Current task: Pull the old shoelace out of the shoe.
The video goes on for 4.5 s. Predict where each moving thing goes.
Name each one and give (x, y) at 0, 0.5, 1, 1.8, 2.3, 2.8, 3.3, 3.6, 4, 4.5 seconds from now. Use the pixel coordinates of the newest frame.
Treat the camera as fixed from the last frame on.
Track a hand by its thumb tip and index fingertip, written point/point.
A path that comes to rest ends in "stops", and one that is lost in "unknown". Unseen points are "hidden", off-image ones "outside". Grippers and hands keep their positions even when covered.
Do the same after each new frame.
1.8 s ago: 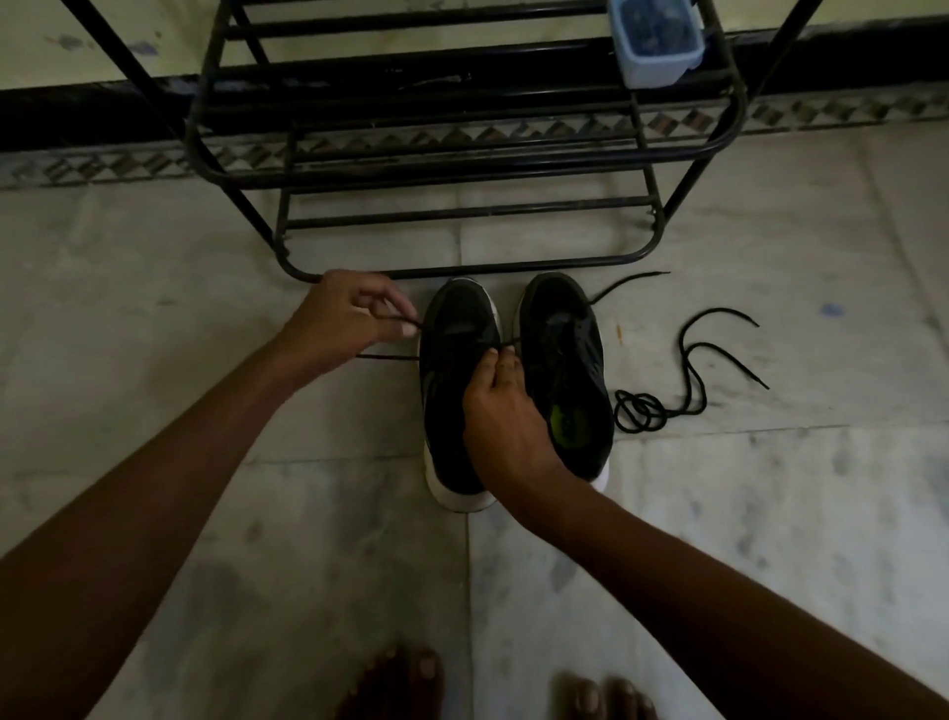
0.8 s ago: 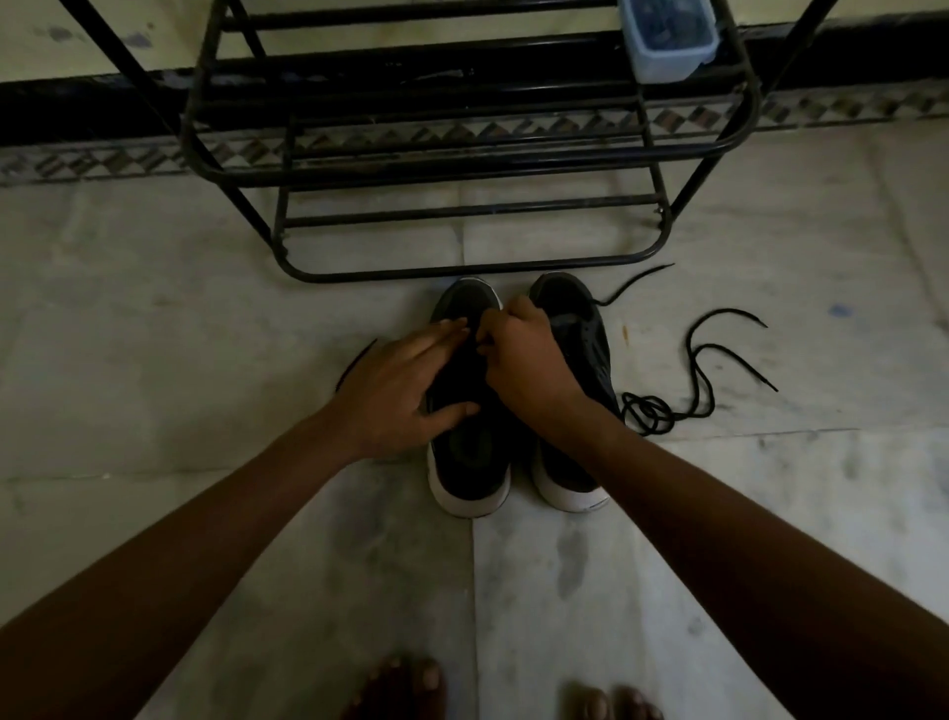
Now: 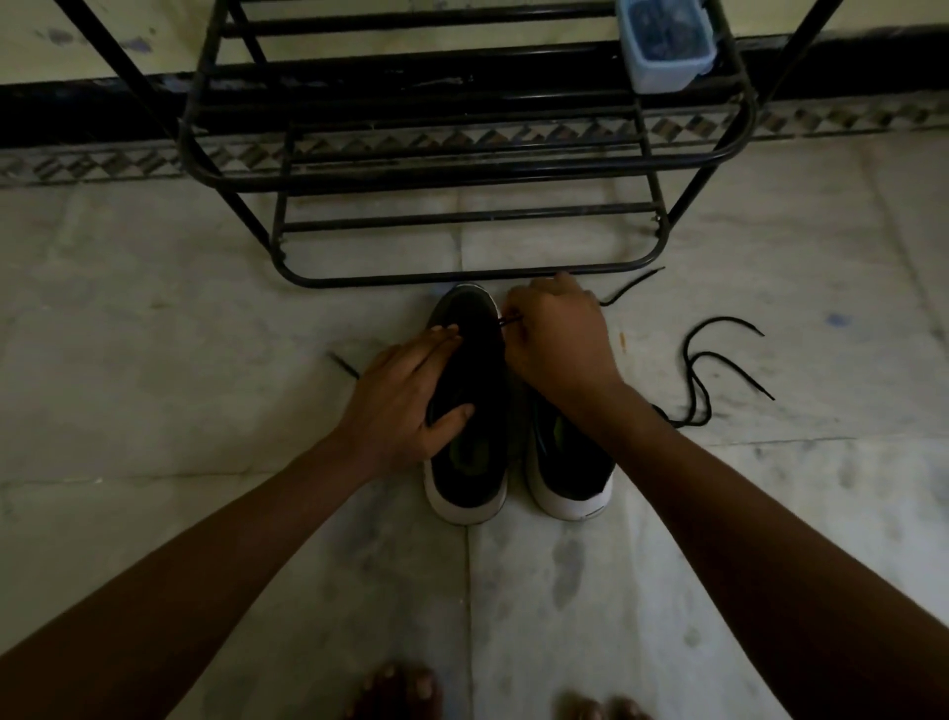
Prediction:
black shoelace (old): (507, 321) (549, 303) (576, 289) (507, 325) (501, 328) (429, 342) (369, 335) (374, 342) (485, 329) (488, 337)
left hand: (468, 401)/(455, 337) (471, 404)/(455, 338) (470, 404)/(456, 339) (457, 346)/(453, 348) (450, 327)/(454, 336) (429, 320)/(425, 310) (292, 330)/(292, 330) (268, 354)/(265, 339) (460, 376)/(470, 341) (470, 386)/(456, 335)
right hand: (519, 320)/(512, 320) (560, 290)/(590, 288) (581, 247)/(583, 311) (464, 398)/(480, 355) (479, 408)/(489, 349) (482, 405)/(494, 348) (478, 410)/(490, 351) (477, 408)/(487, 352) (486, 366)/(481, 346) (493, 346)/(479, 334)

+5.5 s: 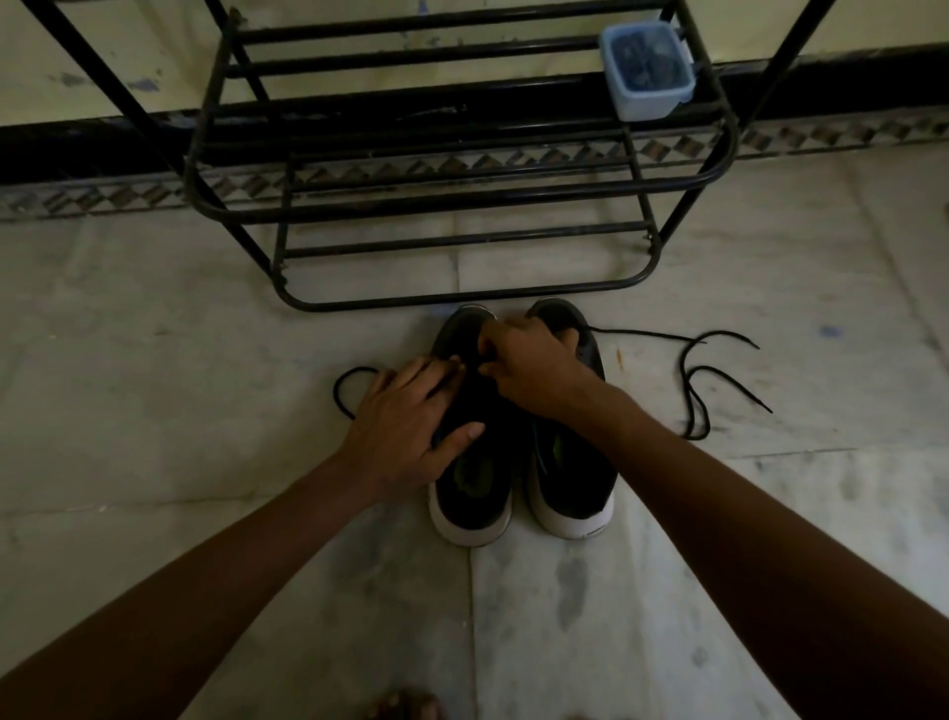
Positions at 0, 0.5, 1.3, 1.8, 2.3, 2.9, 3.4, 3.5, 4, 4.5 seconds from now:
black shoelace (old): (489, 353) (496, 351) (567, 353) (644, 280) (575, 346) (518, 344) (497, 346) (495, 347) (449, 333) (466, 350)
left hand: (478, 419)/(460, 371) (478, 419)/(460, 374) (477, 420)/(460, 374) (479, 420)/(465, 373) (462, 374)/(464, 366) (443, 326)/(445, 334) (429, 315)/(431, 315) (414, 354)/(426, 325) (446, 302)/(455, 330) (459, 345)/(449, 331)
right hand: (486, 365)/(486, 352) (494, 365)/(490, 355) (588, 353)/(588, 311) (664, 247)/(660, 258) (584, 342)/(595, 300) (477, 432)/(492, 367) (485, 437)/(495, 371) (484, 437)/(496, 371) stops

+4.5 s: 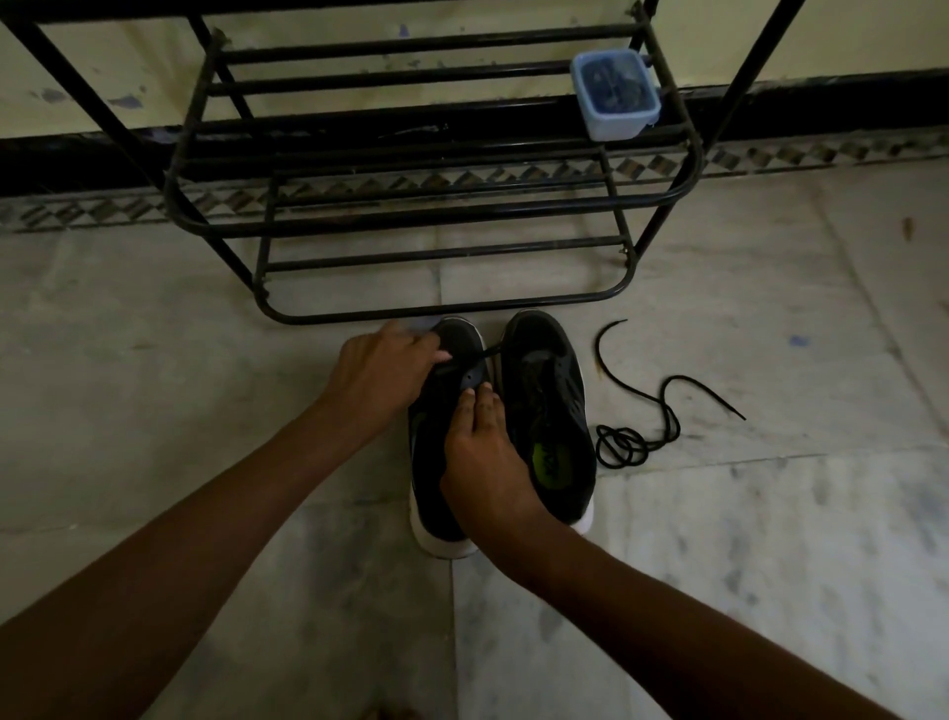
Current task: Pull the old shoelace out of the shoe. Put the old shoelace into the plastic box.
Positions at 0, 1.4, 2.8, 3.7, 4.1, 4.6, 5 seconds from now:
black shoelace (old): (445, 361) (398, 339) (656, 438) (675, 448) stops
small white plastic box: (615, 105) (615, 105) (615, 105) (615, 105) (612, 103) (597, 112) (499, 249)
translucent blue lid: (615, 85) (615, 85) (615, 85) (615, 85) (616, 83) (602, 93) (506, 236)
left hand: (439, 356)/(430, 343) (422, 307)/(402, 323) (624, 424)/(653, 384) (619, 204)/(624, 204) (605, 67)/(587, 43) (558, 89)/(564, 87) (470, 207)/(494, 189)
right hand: (457, 446)/(474, 383) (455, 447)/(470, 382) (673, 444)/(666, 421) (712, 239)/(708, 238) (665, 90)/(662, 114) (637, 106)/(625, 111) (555, 255)/(546, 267)

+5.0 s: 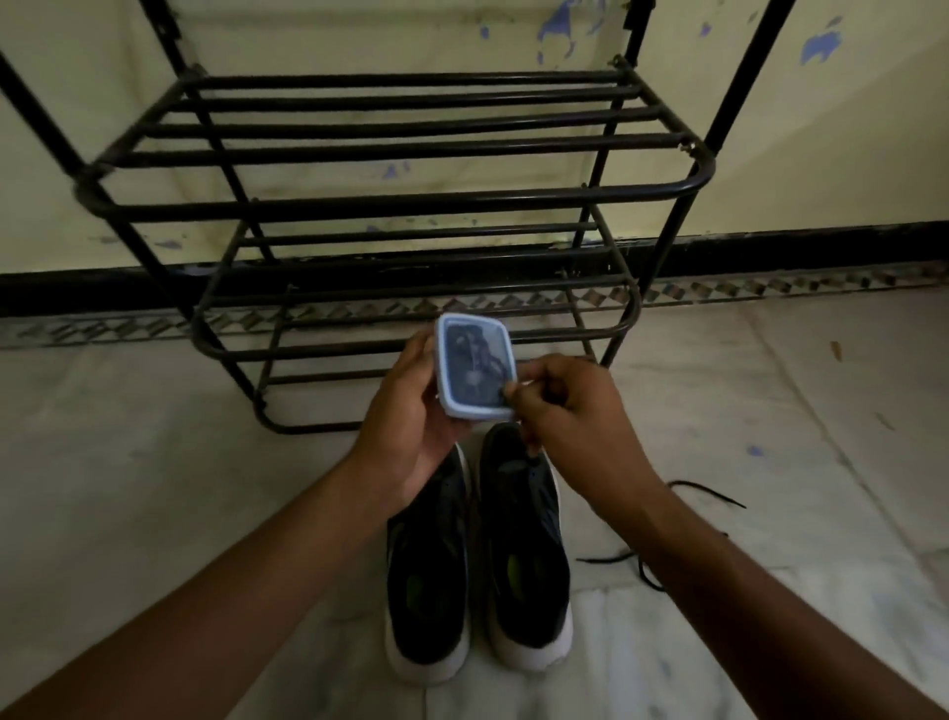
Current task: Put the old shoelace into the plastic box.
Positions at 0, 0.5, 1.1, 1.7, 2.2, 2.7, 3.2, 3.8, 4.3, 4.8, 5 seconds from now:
small white plastic box: (472, 374) (372, 456) (355, 466) (364, 493) (320, 520) (205, 510) (248, 522) (227, 523) (188, 530) (195, 542) (247, 531)
translucent blue lid: (476, 365) (371, 453) (347, 463) (348, 484) (304, 511) (285, 561) (268, 609) (268, 609) (270, 624) (213, 512) (208, 502)
black shoelace (new): hidden hidden hidden hidden hidden (192, 503) (223, 522) (307, 490) (321, 485) stops
black shoelace (new): hidden hidden hidden hidden hidden (197, 514) (229, 532) (320, 490) (335, 486) stops
left hand: (445, 344)/(466, 328) (347, 413)/(380, 414) (327, 426)/(350, 424) (347, 432)/(362, 446) (288, 477)/(314, 481) (166, 499)/(200, 481) (219, 483)/(256, 480) (183, 497)/(202, 496) (141, 501)/(160, 501) (142, 516)/(160, 521) (202, 500)/(220, 496)
right hand: (515, 382)/(508, 391) (396, 433)/(401, 411) (365, 454)/(379, 429) (353, 455)/(353, 428) (322, 474)/(321, 447) (297, 595)/(271, 575) (239, 550)/(232, 491) (333, 485)/(328, 464) (313, 602)/(263, 566) (270, 507)/(274, 498) (258, 496)/(250, 480)

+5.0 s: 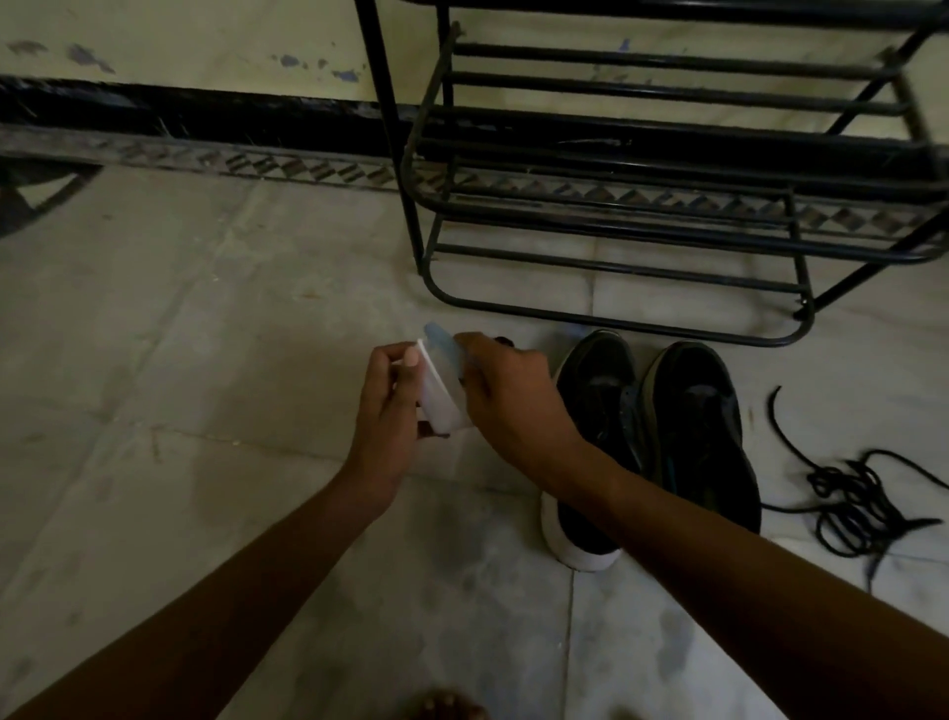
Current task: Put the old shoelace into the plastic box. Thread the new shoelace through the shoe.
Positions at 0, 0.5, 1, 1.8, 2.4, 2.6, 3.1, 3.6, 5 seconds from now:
small white plastic box: (437, 392) (472, 370) (487, 362) (691, 294) (882, 139) (875, 138) (876, 148) stops
translucent blue lid: (448, 358) (490, 354) (496, 360) (707, 287) (892, 126) (884, 125) stops
black shoelace (new): (503, 343) (503, 343) (503, 343) (503, 343) (503, 343) (503, 343) (503, 343) (500, 364) (456, 324)
black shoelace (new): (511, 369) (511, 369) (511, 369) (511, 369) (511, 369) (511, 369) (511, 369) (515, 381) (495, 354)
left hand: (409, 353)/(418, 353) (451, 329)/(457, 318) (444, 305)/(462, 321) (671, 250)/(655, 239) (868, 194)/(849, 123) (873, 171)/(857, 105) (820, 184)/(822, 137) (496, 371)/(510, 347) (463, 355)/(453, 322)
right hand: (465, 362)/(454, 344) (488, 372)/(478, 323) (528, 352)/(519, 325) (731, 282)/(726, 278) (920, 141)/(913, 129) (907, 130)/(899, 131) (894, 213)/(924, 187) (558, 377)/(548, 358) (461, 307)/(450, 300)

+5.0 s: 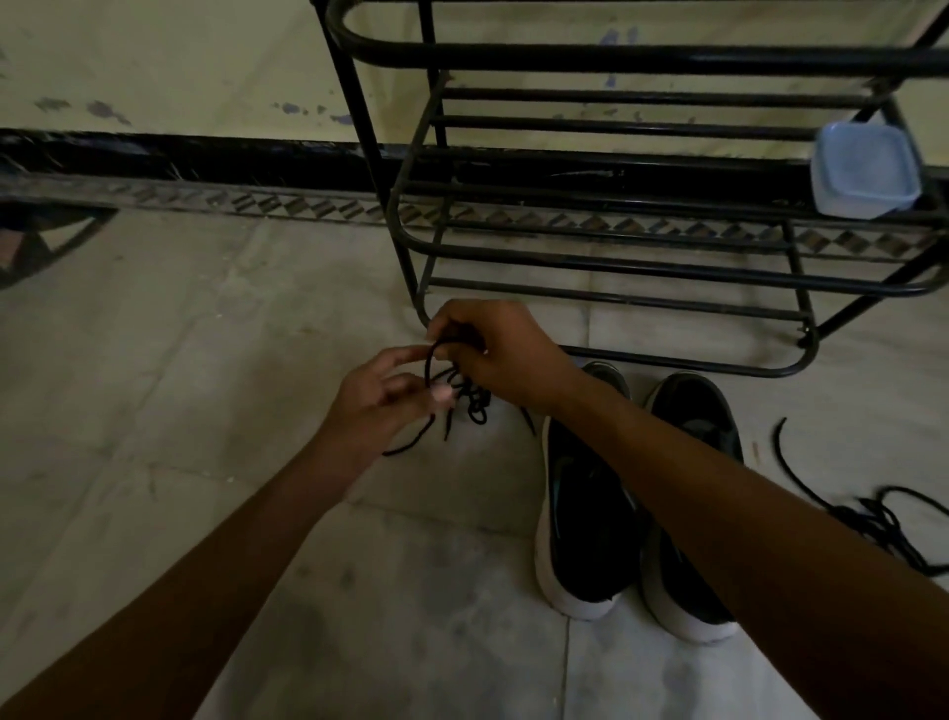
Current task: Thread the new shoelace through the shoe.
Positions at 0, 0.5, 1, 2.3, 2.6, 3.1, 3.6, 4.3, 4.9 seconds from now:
black shoelace (new): (440, 364) (437, 360) (450, 425) (473, 446) (489, 446) (478, 480) (485, 462) (512, 404) (525, 406)
left hand: (447, 395)/(439, 360) (455, 376)/(452, 341) (413, 480)/(380, 483) (446, 371)/(449, 362) (405, 478)/(423, 474) (449, 397)/(453, 378) (473, 393)/(472, 383) (477, 390)/(481, 381) (470, 385)/(473, 387)
right hand: (445, 346)/(434, 339) (451, 332)/(443, 326) (525, 307)/(517, 305) (579, 338)/(537, 345) (532, 365)/(534, 381) (502, 378)/(498, 401) (509, 397)/(508, 418) (531, 399)/(523, 408) (550, 403)/(540, 405)

